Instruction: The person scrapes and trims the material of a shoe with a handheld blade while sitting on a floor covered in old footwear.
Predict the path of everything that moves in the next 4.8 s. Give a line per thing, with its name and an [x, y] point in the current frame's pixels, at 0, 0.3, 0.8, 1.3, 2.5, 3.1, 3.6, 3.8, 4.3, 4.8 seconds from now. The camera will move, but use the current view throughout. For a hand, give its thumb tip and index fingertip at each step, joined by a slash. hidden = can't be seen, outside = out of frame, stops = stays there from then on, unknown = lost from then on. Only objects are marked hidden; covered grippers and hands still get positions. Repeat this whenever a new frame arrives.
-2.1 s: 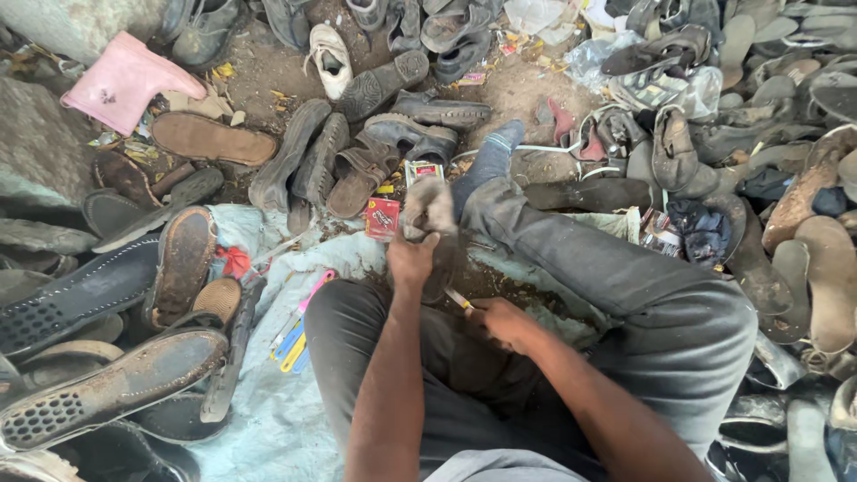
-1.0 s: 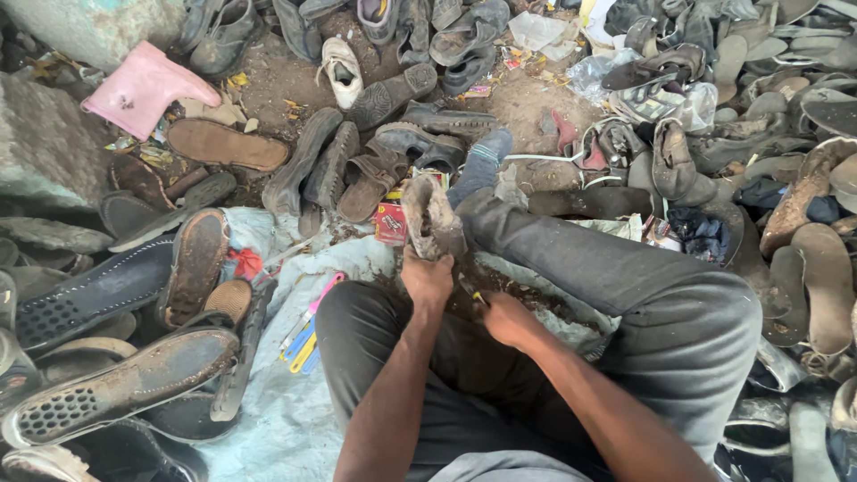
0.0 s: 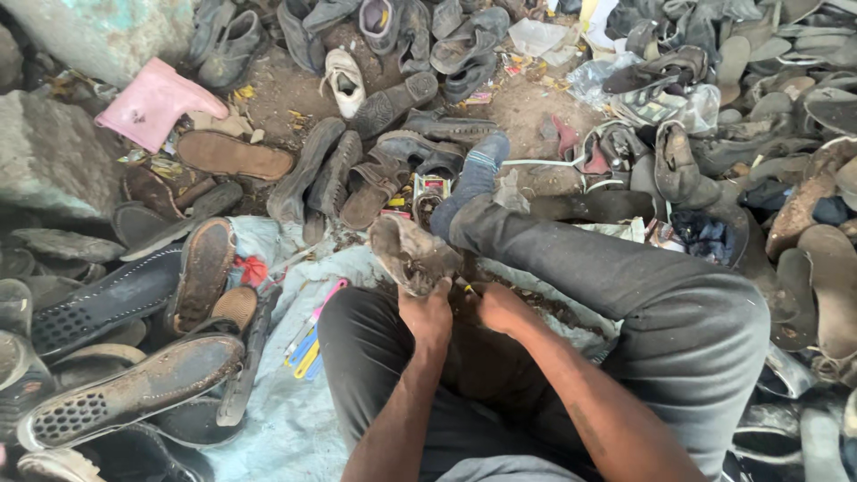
yellow-handled knife: [466, 287] [469, 312] [450, 306] [471, 291] [501, 291] [500, 306] [496, 290] [499, 287] [484, 289] [506, 283]
dusty grey-brown shoe: [414, 256] [387, 273] [339, 300] hidden hidden hidden hidden hidden hidden hidden
dark brown shoe sole: hidden [438, 258] [438, 258] [438, 258] [291, 229] hidden hidden hidden hidden hidden
brown strapped sandal: [371, 193] [371, 193] [371, 193] [371, 193] [371, 193] [369, 195] [399, 236] [415, 238] [425, 246] [423, 240]
left hand: [445, 279]/[425, 263] [429, 280]/[413, 265] [378, 297]/[358, 287] [755, 318]/[702, 225] [271, 292]/[259, 279] [390, 210]/[382, 208] [406, 275]/[398, 278] [441, 274]/[435, 270] [452, 279]/[450, 274] [458, 242]/[443, 227]
right hand: [467, 298]/[465, 294] [474, 325]/[473, 320] [463, 336]/[460, 315] [473, 313]/[478, 301] [507, 317]/[509, 297] [509, 332]/[512, 309] [501, 312]/[502, 293] [505, 311]/[507, 294] [494, 320]/[496, 297] [509, 301]/[508, 292]

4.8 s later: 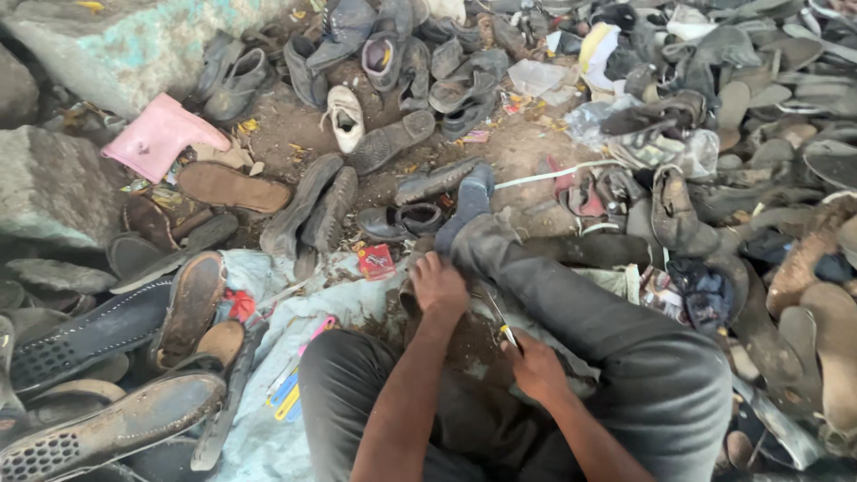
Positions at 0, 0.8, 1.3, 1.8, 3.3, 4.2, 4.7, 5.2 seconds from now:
yellow-handled knife: [502, 323] [498, 323] [479, 294] [473, 298] [447, 334] [437, 350] [465, 346] [461, 292]
brown strapped sandal: [420, 274] [439, 271] [434, 271] [432, 279] [432, 294] [433, 296] [435, 288] [428, 288]
left hand: [456, 277]/[441, 261] [449, 304]/[454, 276] [453, 282]/[449, 275] [449, 292]/[446, 287] [441, 274]/[440, 272] [439, 268]/[437, 267] [425, 268]/[414, 269] [413, 262]/[407, 272]
right hand: [504, 342]/[505, 332] [503, 349]/[508, 342] [486, 307]/[487, 294] [481, 313]/[480, 305] [457, 346]/[458, 354] [442, 382]/[451, 383] [481, 360]/[474, 353] [469, 314]/[471, 294]

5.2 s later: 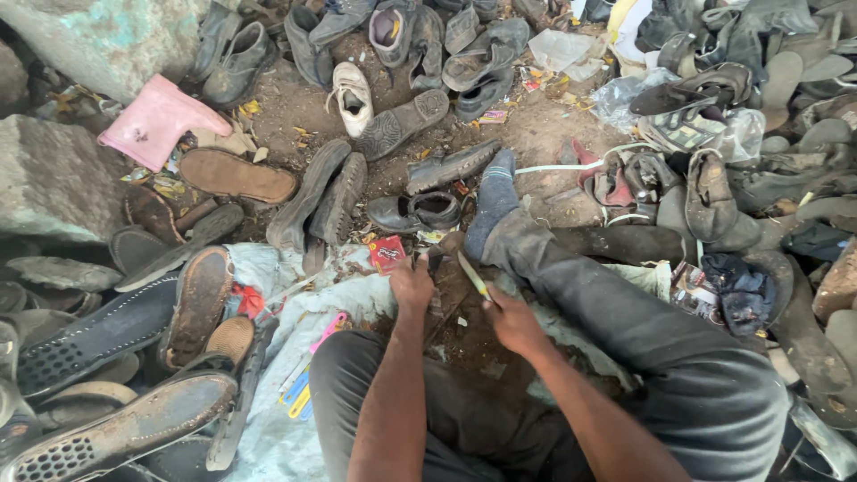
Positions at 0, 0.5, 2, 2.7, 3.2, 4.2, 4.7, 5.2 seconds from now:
yellow-handled knife: [477, 280] [469, 283] [462, 262] [462, 291] [449, 299] [438, 322] [432, 331] [509, 355]
left hand: [427, 249]/[420, 259] [425, 254]/[424, 265] [432, 246]/[425, 254] [426, 244]/[418, 250] [409, 238]/[401, 247] [396, 233]/[390, 243] [332, 228]/[337, 230] [551, 266]/[554, 251]
right hand: [485, 303]/[487, 282] [478, 307]/[475, 285] [471, 284]/[473, 268] [473, 313]/[472, 291] [459, 323]/[460, 302] [442, 339]/[438, 311] [443, 354]/[441, 326] [515, 376]/[518, 366]

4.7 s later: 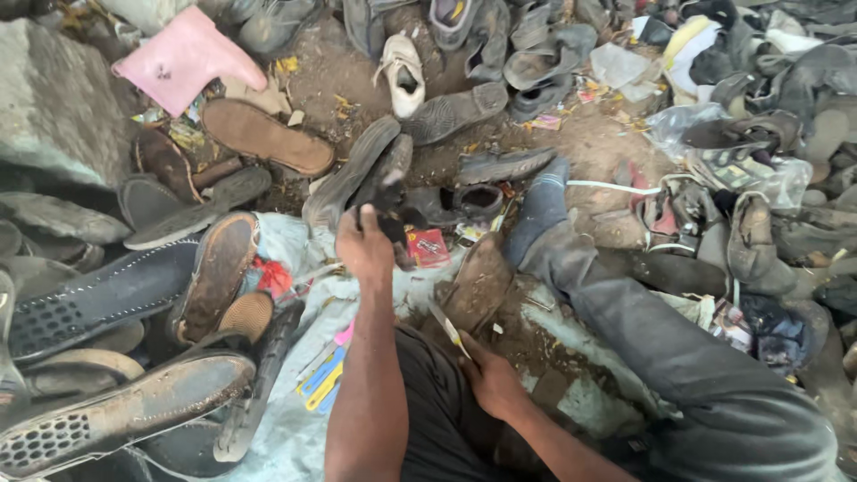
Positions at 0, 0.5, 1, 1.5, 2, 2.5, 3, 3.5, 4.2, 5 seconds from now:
yellow-handled knife: [451, 331] [518, 363] [513, 321] [524, 328] [491, 343] [501, 338] [527, 324] [530, 334] [498, 267] [499, 300]
brown strapped sandal: [473, 288] [473, 288] [461, 265] [396, 245] hidden hidden hidden hidden hidden hidden
small black shoe: [455, 205] [455, 205] [455, 205] [455, 205] [455, 205] [457, 220] [461, 236] [486, 264] [484, 268] [479, 272]
left hand: [367, 209]/[369, 211] [615, 287]/[624, 272] [453, 304]/[429, 260] [363, 299]/[344, 282] [436, 243]/[414, 239] [475, 243]/[459, 241] [464, 268]/[450, 261] [482, 280]/[472, 270] [487, 275]/[477, 276] [477, 277]/[462, 277]
right hand: [461, 355]/[461, 326] [523, 384]/[525, 375] [520, 354]/[527, 326] [527, 358]/[532, 329] [502, 375]/[503, 348] [508, 364]/[509, 345] [529, 350]/[536, 324] [533, 370]/[545, 338] [505, 295]/[507, 269] [506, 324]/[508, 298]

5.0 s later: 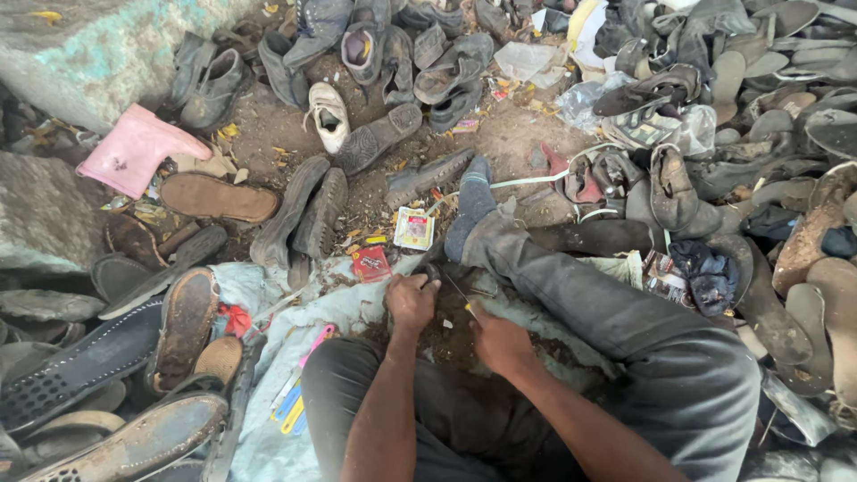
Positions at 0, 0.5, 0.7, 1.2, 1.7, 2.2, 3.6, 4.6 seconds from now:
yellow-handled knife: [463, 300] [458, 308] [451, 297] [450, 303] [449, 312] [450, 327] [459, 344] [462, 345]
small black shoe: [430, 277] [429, 275] [430, 275] [431, 276] [438, 277] [437, 279] [441, 285] [447, 282]
left hand: [438, 282]/[425, 286] [437, 279]/[425, 284] [438, 281]/[427, 283] [441, 282]/[428, 289] [442, 284]/[432, 289] [444, 284]/[432, 298] [446, 312]/[448, 307] [465, 291]/[449, 291]
right hand: [473, 321]/[472, 297] [465, 324]/[461, 319] [457, 313]/[454, 311] [450, 317]/[454, 311] [448, 324]/[450, 316] [450, 345]/[455, 329] [457, 364]/[460, 341] [456, 366]/[453, 366]

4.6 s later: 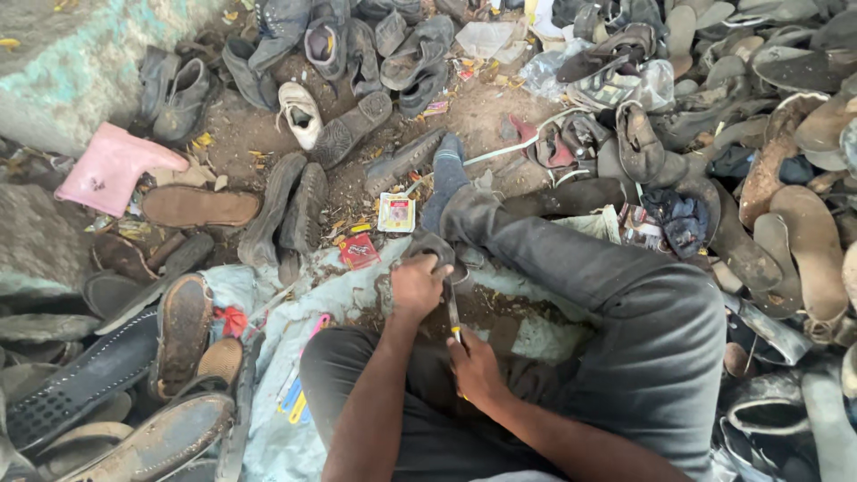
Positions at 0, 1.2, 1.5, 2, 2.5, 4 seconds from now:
yellow-handled knife: [455, 321] [455, 308] [460, 309] [461, 290] [459, 297] [444, 297]
left hand: [453, 270]/[437, 272] [462, 266]/[440, 273] [444, 288]/[441, 277] [440, 269]/[433, 271] [434, 266]/[428, 267] [424, 265]/[423, 277]
right hand: [452, 342]/[449, 343] [450, 312]/[447, 311] [455, 316]/[450, 311] [463, 301]/[465, 296] [466, 314]/[468, 309] [448, 309]/[448, 304]

